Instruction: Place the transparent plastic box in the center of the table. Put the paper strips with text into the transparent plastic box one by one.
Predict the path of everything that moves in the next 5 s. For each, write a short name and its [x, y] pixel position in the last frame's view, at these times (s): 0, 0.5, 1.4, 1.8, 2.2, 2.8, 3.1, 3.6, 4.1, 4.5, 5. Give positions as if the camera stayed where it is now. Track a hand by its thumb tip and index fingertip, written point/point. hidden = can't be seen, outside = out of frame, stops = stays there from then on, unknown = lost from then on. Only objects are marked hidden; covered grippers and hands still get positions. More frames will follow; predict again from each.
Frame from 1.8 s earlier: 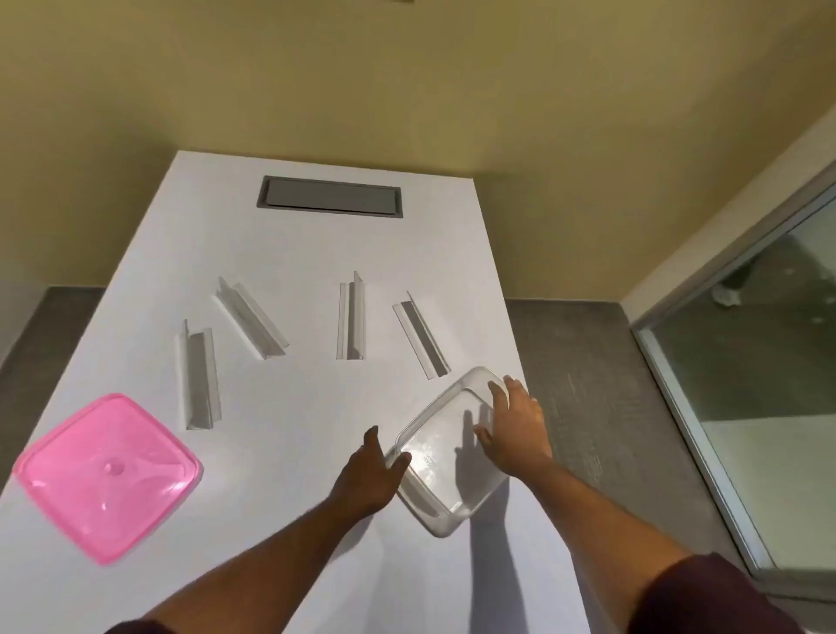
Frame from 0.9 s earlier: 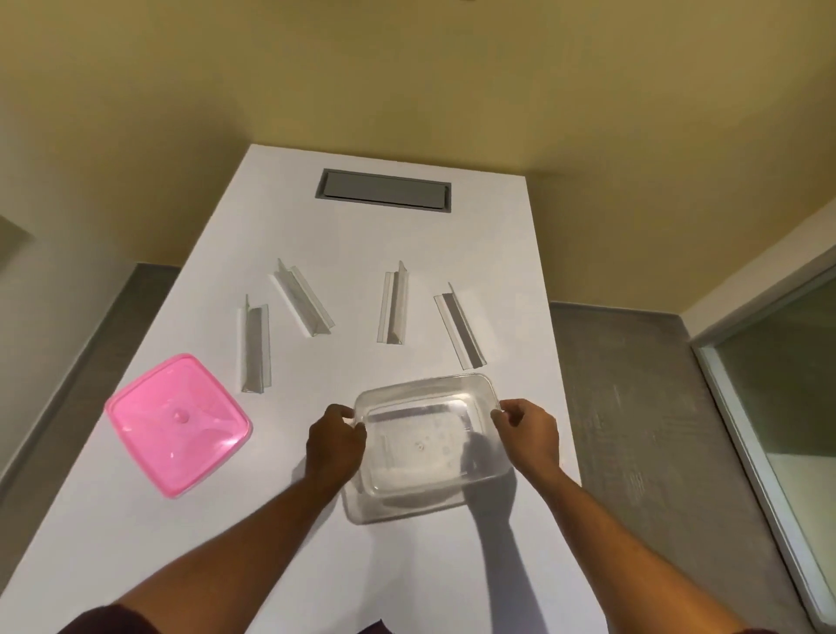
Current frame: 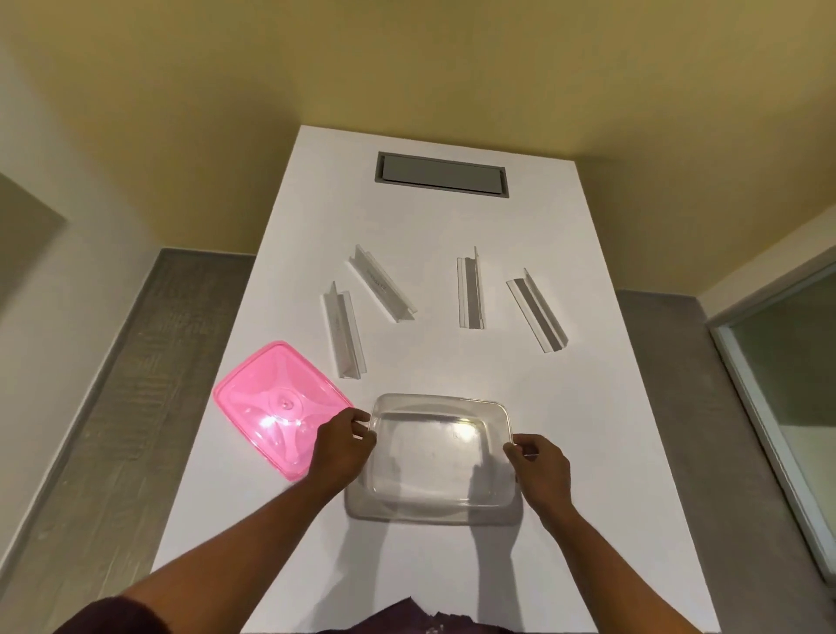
paper strip labeled DOG: [344, 332] [344, 332] [339, 320] [341, 316] [403, 327] [461, 399] [460, 429] [448, 438] [440, 439] stops
left hand: [369, 434]/[368, 421] [366, 411]/[355, 410] [351, 350]/[336, 338] [357, 347]/[337, 331] [384, 353]/[370, 323] [427, 406]/[434, 374] [427, 431]/[436, 400] [410, 435]/[425, 412] [386, 431]/[406, 424] stops
right hand: [510, 450]/[510, 446] [510, 416]/[516, 413] [334, 315]/[349, 313] [350, 321]/[350, 324] [401, 337]/[400, 340] [506, 407]/[506, 373] [501, 435]/[499, 405] [488, 450]/[486, 427] [506, 439]/[491, 440] [499, 447]/[484, 440] [497, 450]/[481, 442]

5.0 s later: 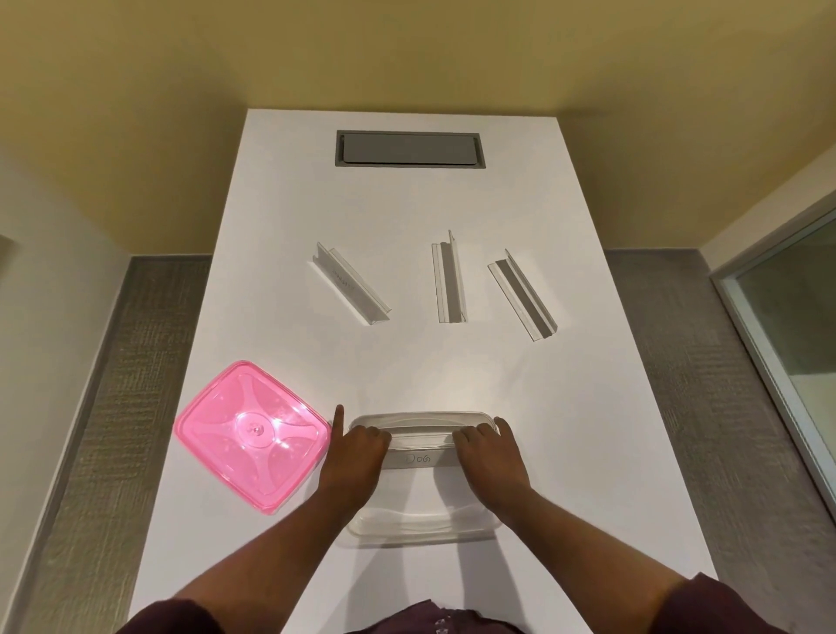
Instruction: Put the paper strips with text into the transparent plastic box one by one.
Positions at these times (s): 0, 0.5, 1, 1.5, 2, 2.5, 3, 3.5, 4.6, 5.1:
paper strip labeled ELEPHANT: [350, 284] [350, 284] [350, 284] [350, 284] [348, 283] [365, 297] [370, 321] [425, 375] [423, 452] [426, 453]
left hand: [362, 448]/[381, 440] [376, 451]/[386, 439] [362, 375]/[368, 369] [326, 285]/[321, 276] [316, 264]/[311, 244] [336, 282]/[320, 285] [389, 336]/[377, 328] [406, 406]/[397, 361] [386, 459]/[399, 429] [386, 453]/[394, 436]
right hand: [484, 458]/[468, 450] [466, 456]/[462, 441] [438, 368]/[443, 379] [393, 319]/[395, 323] [377, 310]/[377, 311] [404, 324]/[397, 327] [410, 376]/[404, 377] [441, 400]/[438, 377] [455, 459]/[440, 431] [459, 456]/[445, 425]

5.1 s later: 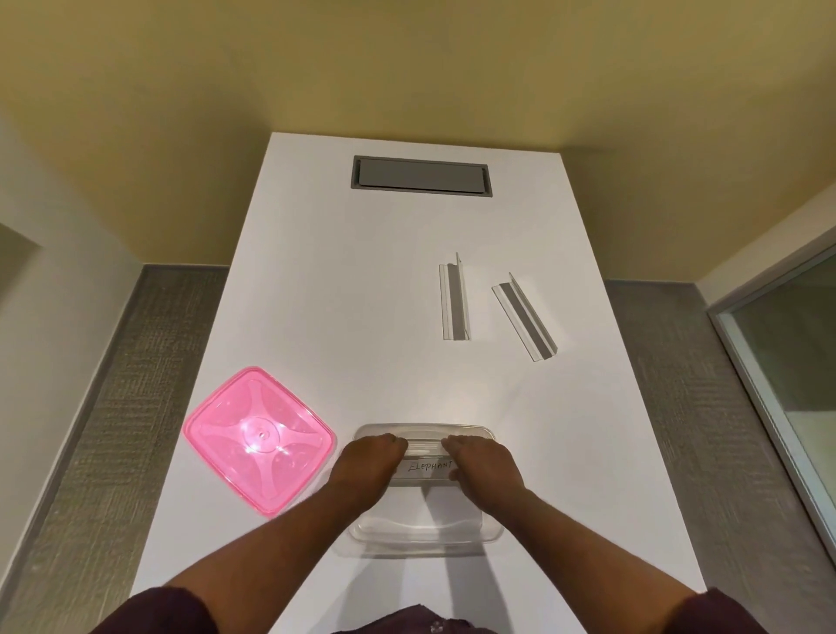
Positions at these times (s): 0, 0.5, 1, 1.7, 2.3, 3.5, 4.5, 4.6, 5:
paper strip labeled BATMAN: [453, 299] [453, 299] [453, 299] [453, 299] [455, 292] [435, 330] [427, 489] [428, 497] [426, 511]
left hand: [388, 462]/[397, 447] [382, 460]/[392, 449] [397, 455]/[404, 441] [430, 335]/[440, 337] [463, 310]/[459, 300] [437, 345]/[423, 336] [390, 506]/[400, 460] [389, 505]/[402, 465] [383, 517]/[394, 485]
right hand: [459, 469]/[446, 439] [456, 472]/[447, 447] [448, 459]/[444, 440] [475, 336]/[474, 330] [474, 322]/[471, 315] [472, 367]/[469, 348] [476, 503]/[465, 464] [477, 510]/[466, 470] [483, 507]/[465, 495]

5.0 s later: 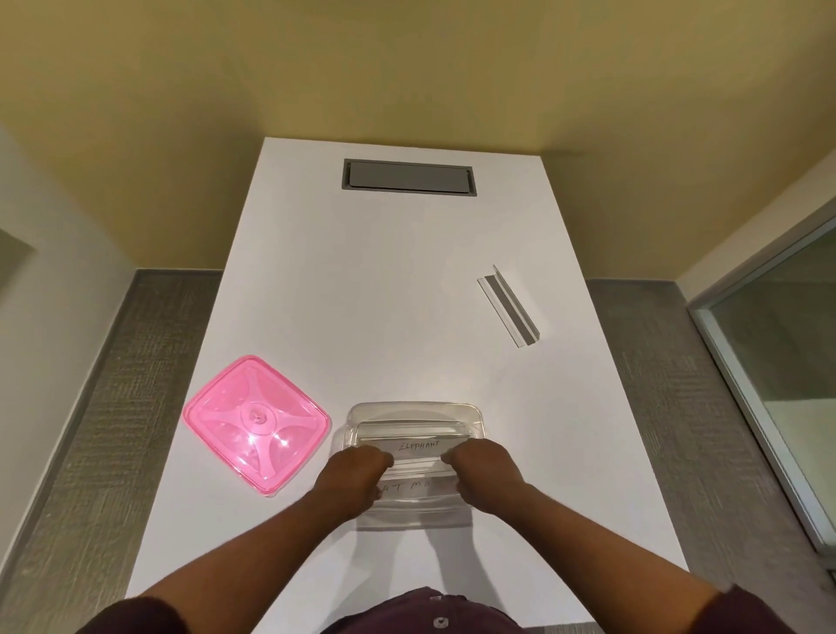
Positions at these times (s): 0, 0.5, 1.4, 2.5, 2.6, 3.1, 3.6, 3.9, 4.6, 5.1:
paper strip labeled SUPERMAN: [508, 307] [508, 307] [508, 307] [508, 307] [511, 307] [507, 311] [497, 326] [470, 344] [423, 448] [417, 476]
left hand: [378, 488]/[388, 459] [369, 477]/[381, 468] [370, 490]/[383, 465] [489, 296]/[491, 303] [503, 283]/[498, 286] [518, 297]/[519, 298] [498, 326]/[500, 319] [465, 343]/[446, 337] [396, 454]/[405, 420] [390, 476]/[401, 445]
right hand: [471, 476]/[454, 467] [473, 478]/[461, 474] [461, 484]/[447, 462] [538, 328]/[540, 343] [544, 321]/[543, 337] [541, 335]/[539, 337] [535, 351]/[543, 344] [525, 366]/[526, 355] [478, 441]/[471, 425] [456, 470]/[445, 445]

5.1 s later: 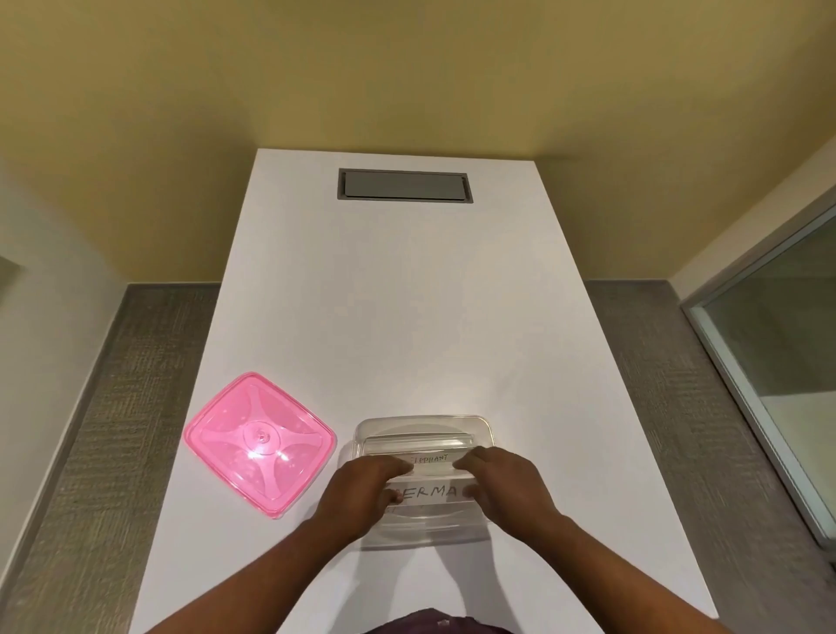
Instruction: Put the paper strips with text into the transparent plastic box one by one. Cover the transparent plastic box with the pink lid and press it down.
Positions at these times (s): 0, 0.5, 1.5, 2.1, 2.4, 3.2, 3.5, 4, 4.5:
pink plastic lid: [261, 441] [261, 441] [261, 441] [261, 441] [257, 443] [266, 449] [260, 437] [320, 348] [398, 363]
left hand: [400, 494]/[410, 462] [400, 498]/[409, 473] [402, 497]/[409, 472] [288, 402]/[296, 408] [227, 418]/[212, 412] [199, 424]/[183, 426] [169, 413]/[179, 409] [232, 353]/[239, 346] [317, 361]/[329, 344]
right hand: [467, 485]/[455, 460] [473, 494]/[465, 481] [463, 500]/[456, 472] [357, 417]/[358, 414] [289, 427]/[306, 438] [286, 443]/[315, 415] [308, 423]/[309, 412] [380, 347]/[354, 369] [456, 410]/[447, 384]

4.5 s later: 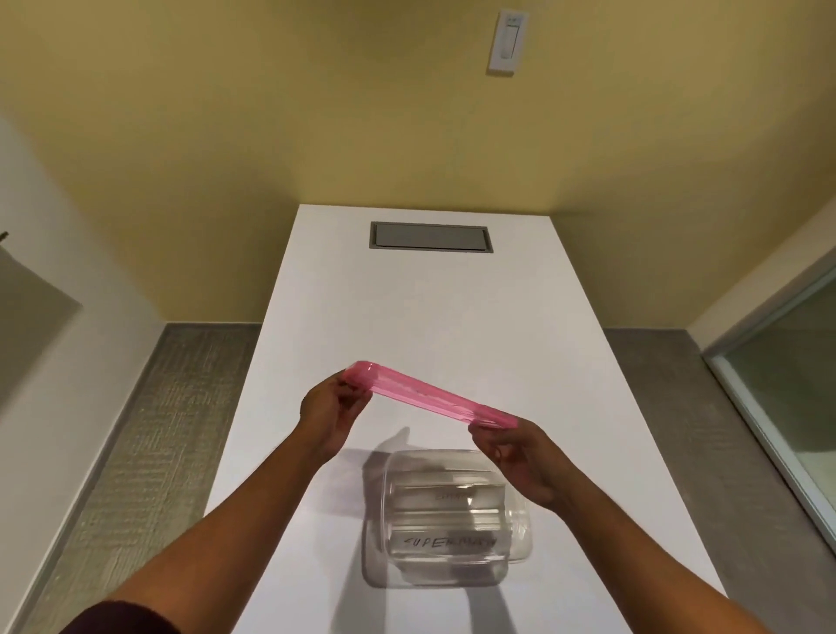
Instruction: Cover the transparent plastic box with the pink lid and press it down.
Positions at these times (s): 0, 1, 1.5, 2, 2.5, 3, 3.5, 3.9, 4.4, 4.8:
pink plastic lid: [428, 396] [461, 491] [457, 515] [450, 514] stops
left hand: [355, 391]/[367, 375] [398, 457]/[393, 455] [397, 478]/[390, 475] [383, 485]/[380, 481] [382, 485]/[380, 483] [382, 469]/[382, 472] [386, 447]/[385, 466] [383, 449]/[383, 469] [384, 449]/[383, 468] [380, 452]/[378, 476]
right hand: [485, 440]/[476, 415] [533, 474]/[537, 452] [524, 499]/[527, 478] [516, 492]/[521, 471] [519, 492]/[519, 479] [523, 486]/[520, 482] [514, 451]/[521, 463] [510, 439]/[516, 462] [509, 442]/[510, 459] [522, 448]/[518, 467]

